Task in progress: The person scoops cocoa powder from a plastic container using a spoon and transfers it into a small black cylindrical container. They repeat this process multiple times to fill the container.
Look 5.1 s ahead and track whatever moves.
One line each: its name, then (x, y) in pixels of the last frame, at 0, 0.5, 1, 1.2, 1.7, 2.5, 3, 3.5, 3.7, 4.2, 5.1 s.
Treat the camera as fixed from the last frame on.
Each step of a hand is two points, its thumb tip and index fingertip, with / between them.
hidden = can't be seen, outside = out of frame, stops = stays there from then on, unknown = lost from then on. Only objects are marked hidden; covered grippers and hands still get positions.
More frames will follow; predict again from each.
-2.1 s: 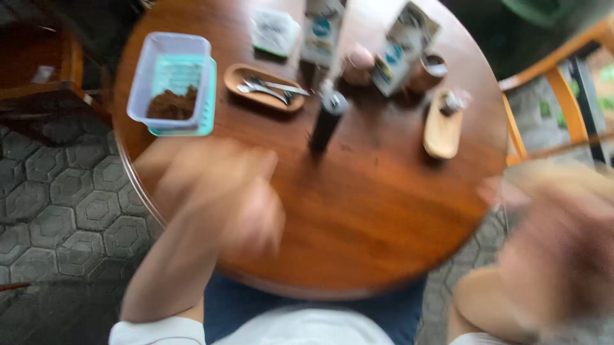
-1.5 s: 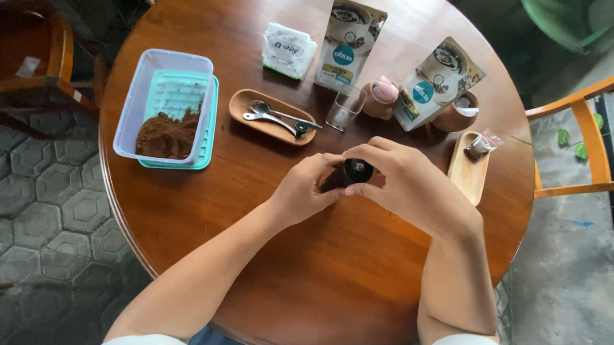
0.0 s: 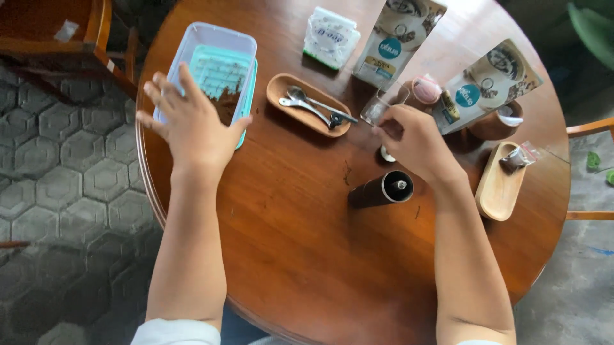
clear plastic container of cocoa powder: (211, 77) (212, 68) (246, 91) (258, 190) (301, 228) (378, 199) stops
black cylindrical grinder: (380, 191) (380, 191) (380, 191) (380, 191) (380, 191) (376, 181) (319, 112) (337, 134) (346, 150) (349, 164) (363, 181)
long metal spoon: (319, 103) (323, 107) (436, 78) (475, 96) (485, 116) (399, 218) (384, 192) (404, 171) (427, 207) (413, 214) (435, 192)
left hand: (252, 115)/(179, 66) (238, 108)/(162, 57) (277, 165)/(179, 104) (285, 246)/(223, 202) (325, 285)/(267, 240) (379, 206)/(387, 183) (340, 120)/(333, 110) (355, 150)/(348, 143) (363, 156)/(355, 142) (366, 172)/(356, 152) (375, 202)/(363, 170)
right hand: (377, 131)/(380, 128) (354, 124)/(363, 127) (450, 111)/(445, 123) (512, 163)/(503, 170) (517, 175)/(505, 176) (473, 219)/(453, 221) (414, 207)/(408, 207) (433, 165)/(419, 162) (439, 179)/(421, 185) (457, 180)/(434, 190) (513, 189)/(484, 192)

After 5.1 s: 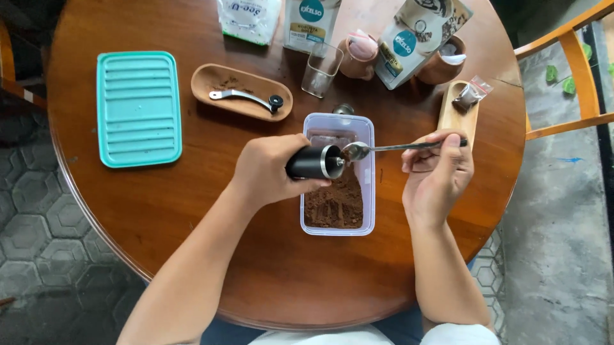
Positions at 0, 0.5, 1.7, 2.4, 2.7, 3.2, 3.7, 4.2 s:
black cylindrical grinder: (313, 163) (310, 157) (298, 146) (307, 158) (308, 159) (308, 157) (308, 161) (304, 159)
long metal spoon: (398, 148) (367, 151) (364, 159) (391, 139) (391, 139) (362, 154) (371, 151) (350, 161)
left hand: (329, 181)/(308, 152) (325, 175)/(305, 149) (308, 153)/(304, 134) (314, 172)/(307, 151) (318, 175)/(308, 152) (319, 175)/(306, 150) (317, 178)/(307, 152) (316, 177)/(299, 151)
right hand: (457, 135)/(432, 144) (413, 166)/(387, 152) (391, 138)/(374, 150) (435, 125)/(417, 132) (440, 129)/(421, 134) (404, 159)/(380, 148) (422, 156)/(391, 148) (369, 147)/(353, 156)

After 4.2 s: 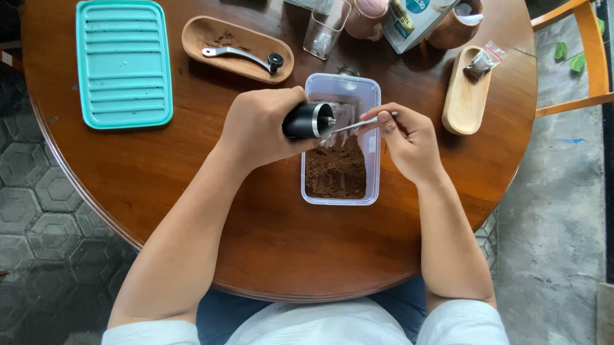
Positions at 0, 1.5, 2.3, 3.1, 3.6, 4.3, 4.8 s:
long metal spoon: (357, 125) (377, 116) (366, 115) (377, 139) (382, 136) (403, 113) (394, 108)
right hand: (379, 109)/(360, 119) (414, 98)/(393, 108) (418, 123)/(388, 112) (393, 128)/(380, 142) (409, 114)/(388, 132) (472, 91)/(436, 103) (450, 97)/(422, 105)

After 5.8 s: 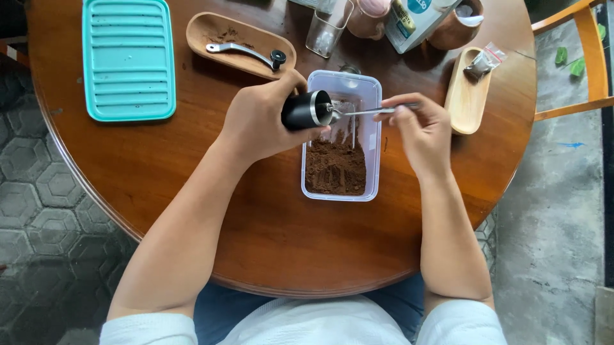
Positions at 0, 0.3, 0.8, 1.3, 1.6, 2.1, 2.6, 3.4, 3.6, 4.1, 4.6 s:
long metal spoon: (369, 112) (357, 123) (378, 110) (381, 105) (361, 112) (392, 90) (358, 125) (396, 98) (385, 101) (369, 111) (381, 104)
left hand: (320, 131)/(303, 95) (321, 133)/(304, 97) (323, 139)/(302, 103) (325, 140)/(305, 107) (326, 139)/(305, 106) (324, 134)/(300, 101) (322, 129)/(299, 99) (321, 131)/(301, 102) (324, 135)/(304, 104) (329, 140)/(308, 105) (324, 135)/(304, 102)
right hand: (395, 108)/(378, 104) (380, 119)/(368, 116) (411, 105)/(397, 104) (422, 103)/(411, 100) (403, 119)/(388, 110) (429, 96)/(416, 89) (387, 117)/(372, 117) (436, 99)/(423, 97) (428, 101)/(414, 99) (402, 126)/(387, 111) (419, 98)/(406, 91)

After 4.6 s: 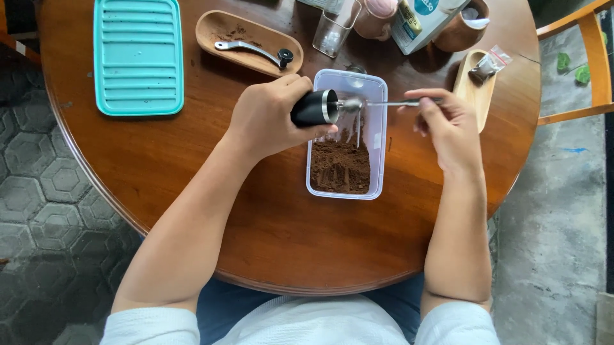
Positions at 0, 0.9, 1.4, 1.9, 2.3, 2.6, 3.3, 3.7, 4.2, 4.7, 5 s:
long metal spoon: (387, 103) (370, 129) (381, 119) (398, 103) (374, 108) (402, 91) (359, 131) (361, 130) (368, 125) (366, 119) (368, 124)
left hand: (330, 133)/(311, 100) (329, 133)/(311, 101) (333, 131)/(320, 93) (332, 133)/(330, 96) (333, 132)/(328, 97) (333, 126)/(321, 90) (334, 129)/(321, 92) stops
right hand: (424, 99)/(412, 92) (400, 120)/(386, 118) (414, 111)/(401, 107) (441, 105)/(429, 97) (424, 118)/(409, 106) (445, 94)/(432, 90) (382, 121)/(372, 124) (386, 120)/(372, 121) (397, 114)/(378, 117) stops

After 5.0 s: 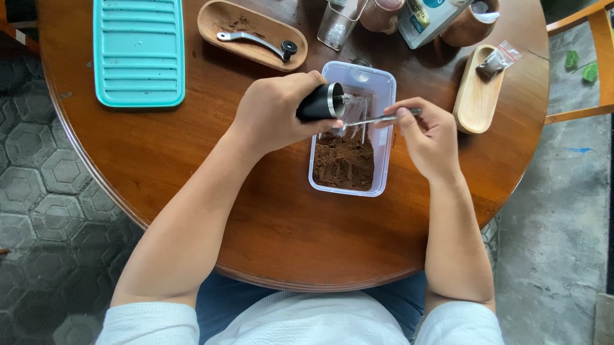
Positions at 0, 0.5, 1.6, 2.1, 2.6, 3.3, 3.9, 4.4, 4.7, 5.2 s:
long metal spoon: (372, 120) (404, 96) (368, 97) (363, 123) (369, 122) (382, 102) (406, 91) (364, 128) (381, 118) (395, 104)
left hand: (337, 125)/(324, 91) (332, 124)/(319, 92) (338, 115)/(307, 91) (339, 116)/(306, 92) (339, 119)/(308, 89) (336, 131)/(320, 90) (334, 126)/(315, 85) (336, 124)/(314, 87) (337, 127)/(318, 92) (336, 136)/(322, 102)
right hand: (399, 109)/(381, 112) (446, 95)/(432, 98) (396, 104)/(390, 97) (392, 112)/(380, 115) (401, 109)/(389, 112) (425, 109)/(411, 101) (451, 95)/(434, 82) (393, 111)/(376, 116) (419, 99)/(400, 109) (451, 98)/(430, 102)

